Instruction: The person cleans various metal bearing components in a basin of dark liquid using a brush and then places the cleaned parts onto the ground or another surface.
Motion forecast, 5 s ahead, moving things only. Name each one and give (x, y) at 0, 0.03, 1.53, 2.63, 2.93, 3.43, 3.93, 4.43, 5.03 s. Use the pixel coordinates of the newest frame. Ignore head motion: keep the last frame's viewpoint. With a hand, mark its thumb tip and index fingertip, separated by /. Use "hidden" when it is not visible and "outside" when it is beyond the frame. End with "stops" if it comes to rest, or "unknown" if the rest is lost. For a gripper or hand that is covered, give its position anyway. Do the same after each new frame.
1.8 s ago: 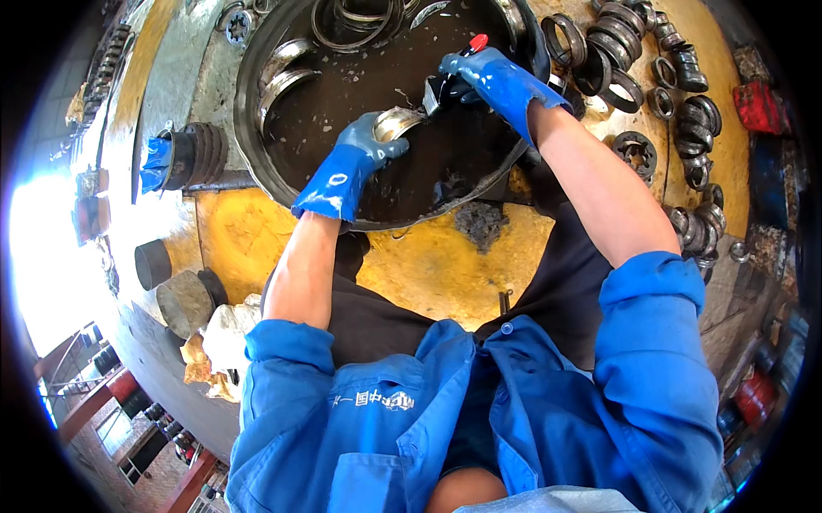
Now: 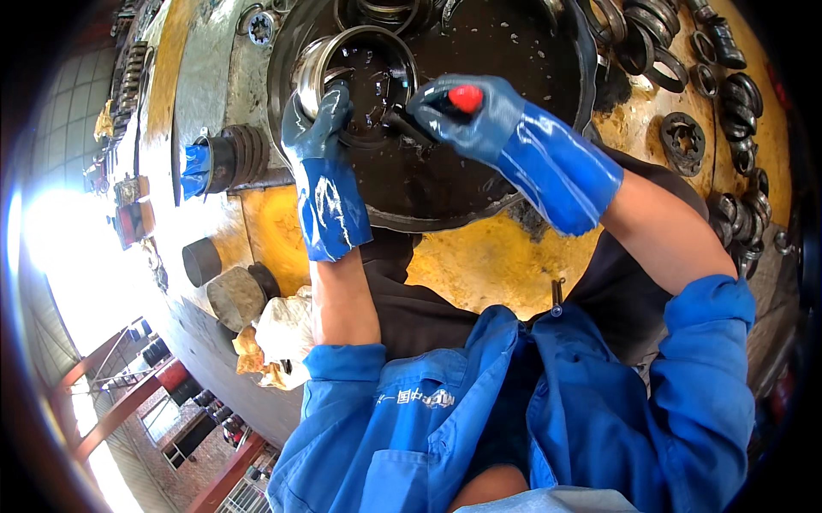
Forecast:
shiny steel bearing ring: (360, 85) (359, 85) (397, 115) (422, 118) (423, 122) (430, 128) (412, 121) stops
brush with red-tipped black handle: (430, 110) (430, 115) (449, 130) (437, 103) (431, 120) (424, 118) (430, 105) (433, 122) (428, 116)
left hand: (347, 101)/(327, 88) (349, 100)/(327, 87) (380, 104)/(379, 103) (393, 147)/(394, 117) (393, 154)/(399, 121) (380, 154)/(394, 120) (390, 155)/(393, 127) (404, 152)/(401, 132) (387, 125)/(395, 121)
right hand: (425, 111)/(422, 101) (426, 122)/(419, 110) (459, 141)/(446, 134) (447, 112)/(419, 101) (445, 131)/(410, 117) (433, 132)/(408, 116) (444, 122)/(422, 107) (443, 133)/(414, 118) (444, 125)/(418, 112)

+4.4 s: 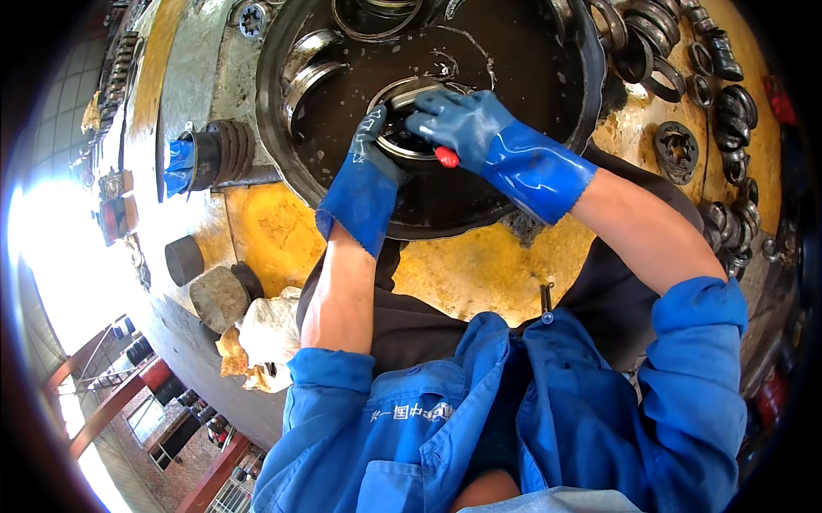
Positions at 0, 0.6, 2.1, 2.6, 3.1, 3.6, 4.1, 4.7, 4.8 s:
shiny steel bearing ring: (416, 122) (412, 123) (412, 141) (424, 129) (430, 115) (431, 108) (419, 118) (410, 114) (406, 115)
brush with red-tipped black handle: (430, 124) (424, 118) (447, 78) (473, 96) (476, 93) (473, 88) (445, 123) (444, 108) (435, 118)
left hand: (399, 155)/(396, 134) (383, 127)/(391, 122) (390, 134)/(390, 113) (423, 104)/(403, 94) (450, 137)/(397, 117) (443, 130)/(415, 111) (384, 147)/(399, 133) stops
right hand: (440, 137)/(411, 120) (441, 128)/(414, 113) (440, 79)/(453, 82) (462, 92)/(453, 107) (467, 90)/(458, 101) (465, 83)/(458, 90) (471, 132)/(436, 125) (468, 143)/(432, 109) (456, 144)/(421, 115)

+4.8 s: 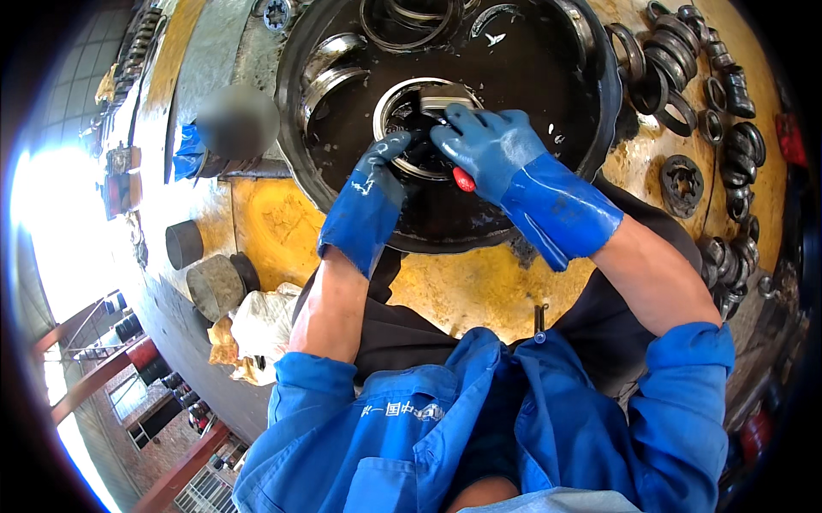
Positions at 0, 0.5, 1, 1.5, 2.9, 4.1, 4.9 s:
shiny steel bearing ring: (425, 128) (431, 125) (434, 126) (435, 132) (425, 135) (415, 155) (429, 167)
brush with red-tipped black handle: (453, 135) (441, 139) (440, 135) (456, 119) (480, 109) (473, 128) (450, 151)
left hand: (399, 162)/(417, 145) (394, 147)/(412, 136) (406, 145)/(423, 133) (426, 144)/(422, 126) (427, 143)/(417, 122) (402, 150)/(411, 136) (399, 172)/(412, 139)
right hand: (470, 162)/(440, 130) (454, 157)/(426, 132) (450, 152)/(429, 126) (468, 143)/(448, 115) (476, 115)/(485, 115) (459, 136)/(450, 126) (450, 159)/(433, 149)

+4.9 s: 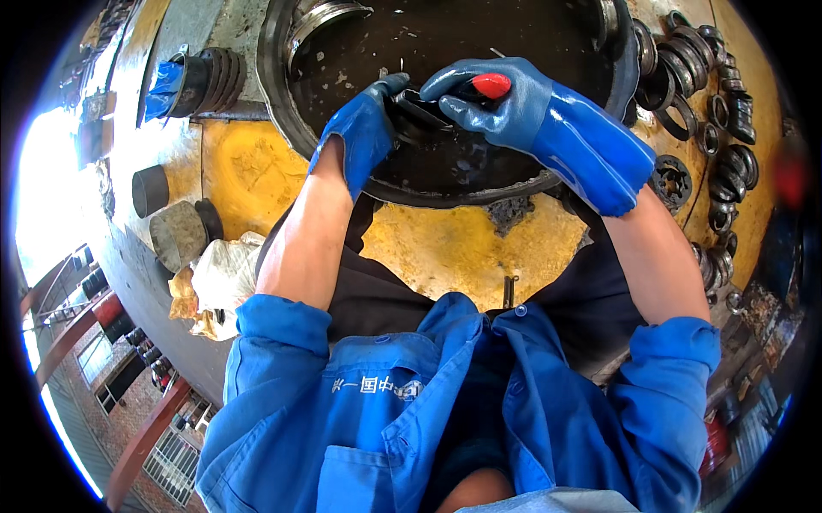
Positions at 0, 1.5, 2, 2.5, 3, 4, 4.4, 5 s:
shiny steel bearing ring: (417, 118) (435, 103) (421, 103) (431, 105) (417, 116) (414, 102) (411, 111) (427, 96)
brush with red-tipped black handle: (450, 100) (473, 122) (426, 101) (475, 140) (431, 118) (458, 45) (469, 52) (498, 67)
left hand: (385, 119)/(403, 87) (368, 75)/(397, 66) (360, 68)/(393, 64) (369, 68)/(399, 65) (386, 66)/(403, 69) (370, 81)/(385, 77) (425, 86)/(434, 71) (433, 109)/(415, 77)
right hand: (449, 108)/(432, 95) (472, 131)/(460, 118) (426, 118)/(411, 99) (483, 153)/(456, 141) (454, 129)/(415, 120) (461, 55)/(452, 43) (463, 57)/(463, 54) (487, 68)/(491, 67)

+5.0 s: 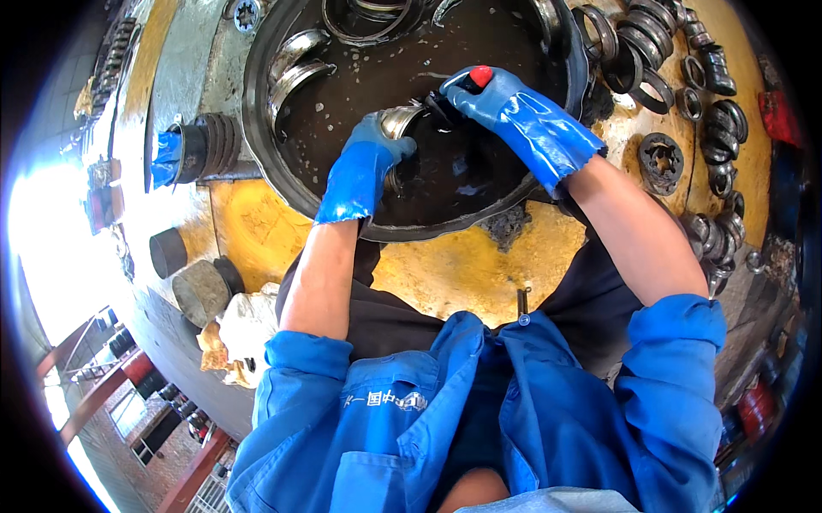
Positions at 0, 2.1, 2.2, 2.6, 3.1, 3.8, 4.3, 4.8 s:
shiny steel bearing ring: (401, 135) (352, 109) (348, 107) (347, 113) (377, 122) (383, 129) stops
brush with red-tipped black handle: (456, 94) (447, 114) (444, 116) (437, 122) (404, 121) (429, 121) (438, 118) (431, 133)
left hand: (408, 146)/(387, 119) (331, 120)/(328, 100) (329, 119)/(325, 101) (320, 145)/(326, 131) (348, 143)/(351, 121) (370, 143)/(363, 119) (374, 139)/(362, 115) (377, 138)/(361, 115)
right hand: (445, 98)/(450, 95) (451, 120)/(440, 105) (448, 127)/(436, 111) (454, 144)/(426, 126) (424, 132)/(395, 121) (416, 105)/(440, 120) (418, 123)/(431, 116) (437, 137)/(426, 124)

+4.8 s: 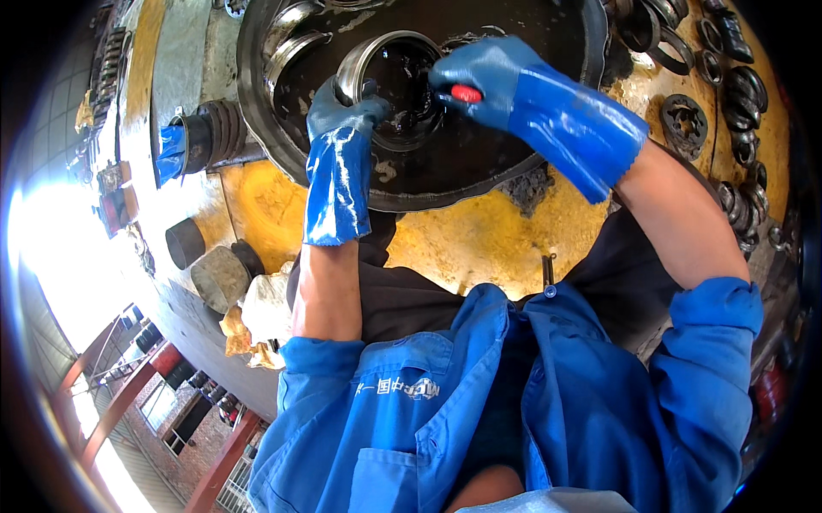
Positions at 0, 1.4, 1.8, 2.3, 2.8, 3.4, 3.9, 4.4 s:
shiny steel bearing ring: (392, 90) (392, 95) (401, 95) (412, 90) (406, 89) (404, 81) (420, 104) (423, 115)
brush with red-tipped black handle: (443, 94) (451, 92) (451, 79) (415, 61) (429, 53) (422, 65) (423, 103) (448, 53)
left hand: (384, 102)/(366, 80) (373, 107)/(370, 95) (374, 127)/(377, 104) (371, 131)/(378, 115) (372, 125)/(379, 112) (365, 114)/(371, 101) (401, 119)/(404, 86) (388, 141)/(400, 122)
right hand: (450, 97)/(437, 84) (473, 101)/(448, 91) (471, 93)/(442, 79) (410, 76)/(397, 62) (427, 35)/(422, 43) (420, 56)/(407, 53) (443, 123)/(430, 119) (438, 53)/(449, 52)

